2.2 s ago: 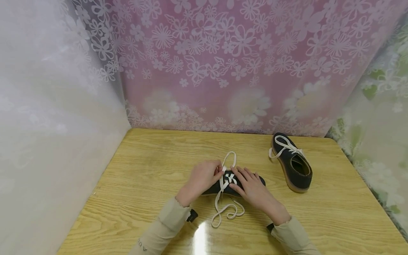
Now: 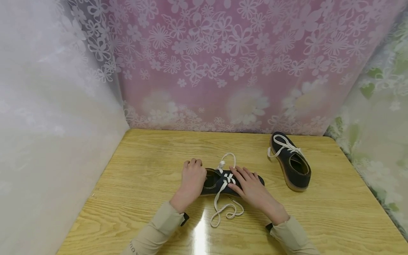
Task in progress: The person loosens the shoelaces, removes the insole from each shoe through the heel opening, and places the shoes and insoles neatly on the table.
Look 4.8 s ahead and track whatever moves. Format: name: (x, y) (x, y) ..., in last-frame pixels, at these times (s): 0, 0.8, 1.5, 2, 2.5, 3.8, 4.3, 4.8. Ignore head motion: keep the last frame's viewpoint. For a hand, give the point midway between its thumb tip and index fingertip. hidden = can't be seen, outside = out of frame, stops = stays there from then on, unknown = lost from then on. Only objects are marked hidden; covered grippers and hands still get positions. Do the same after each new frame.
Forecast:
black insole: hidden hidden hidden (205, 178) (202, 176) (196, 175) (192, 173) (189, 173)
left hand: (208, 175) (213, 169) (215, 172) (215, 182) (201, 177) (212, 182) (206, 179) (211, 179)

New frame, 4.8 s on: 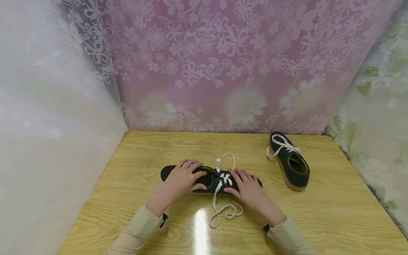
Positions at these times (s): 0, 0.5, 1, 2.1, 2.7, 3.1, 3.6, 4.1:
black insole: (188, 174) (188, 174) (188, 173) (176, 163) (167, 166) (167, 173) (167, 171) (164, 162)
left hand: (210, 179) (208, 182) (206, 183) (190, 166) (177, 165) (176, 173) (176, 178) (174, 167)

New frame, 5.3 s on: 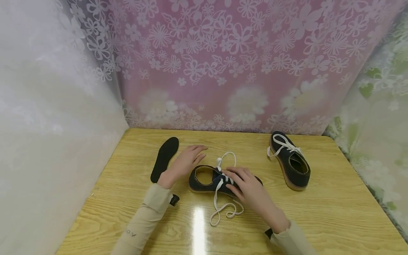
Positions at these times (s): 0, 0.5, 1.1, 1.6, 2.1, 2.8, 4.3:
navy shoe with white laces: (225, 181) (227, 182) (227, 182) (229, 186) stops
left hand: (211, 152) (228, 166) (224, 168) (224, 178) (224, 173) (219, 178) (232, 190)
right hand: (227, 179) (225, 211) (238, 207) (249, 191) (252, 180) (251, 174) (243, 177)

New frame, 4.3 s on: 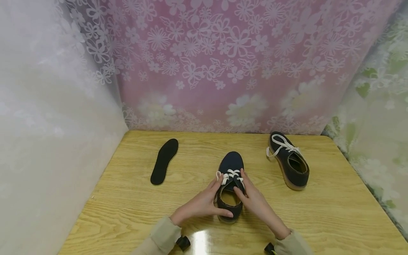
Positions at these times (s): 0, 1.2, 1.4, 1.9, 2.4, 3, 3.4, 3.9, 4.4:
navy shoe with white laces: (231, 186) (255, 164) (257, 161) (258, 157) stops
left hand: (231, 191) (258, 168) (261, 164) (264, 160) (261, 159) (250, 153) (250, 153) (255, 153) (265, 158)
right hand: (242, 177) (269, 156) (271, 153) (274, 150) (275, 151) (291, 149) (292, 150) (292, 150) (293, 154)

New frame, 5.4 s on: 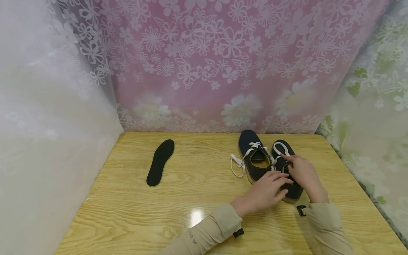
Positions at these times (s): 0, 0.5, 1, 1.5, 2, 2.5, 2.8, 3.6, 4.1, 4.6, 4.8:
dark shoe with white laces tied in a bow: (286, 169) (286, 169) (288, 173) (286, 180) (284, 182) (283, 184) (282, 188) (268, 195) (255, 196) (249, 196) (245, 195)
left hand: (293, 185) (294, 190) (290, 192) (280, 191) (279, 184) (281, 186) (275, 188) (254, 188) (240, 187) (241, 189) (236, 187)
right hand: (288, 159) (288, 159) (292, 163) (290, 170) (293, 160) (293, 163) (296, 169) (290, 182) (282, 186) (276, 185) (270, 188)

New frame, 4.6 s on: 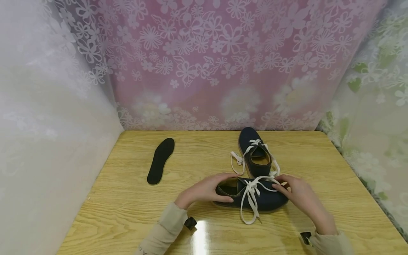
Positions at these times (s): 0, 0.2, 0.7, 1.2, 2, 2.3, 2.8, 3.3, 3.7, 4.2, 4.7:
dark shoe with white laces tied in a bow: (249, 193) (246, 193) (236, 192) (223, 190) (216, 186) (215, 186) stops
left hand: (241, 187) (236, 185) (226, 184) (212, 172) (204, 171) (203, 171) (202, 171) (200, 169) (201, 170) (205, 167) (214, 173)
right hand: (276, 183) (271, 185) (261, 191) (249, 190) (240, 183) (234, 191) (226, 184) (220, 179) stops

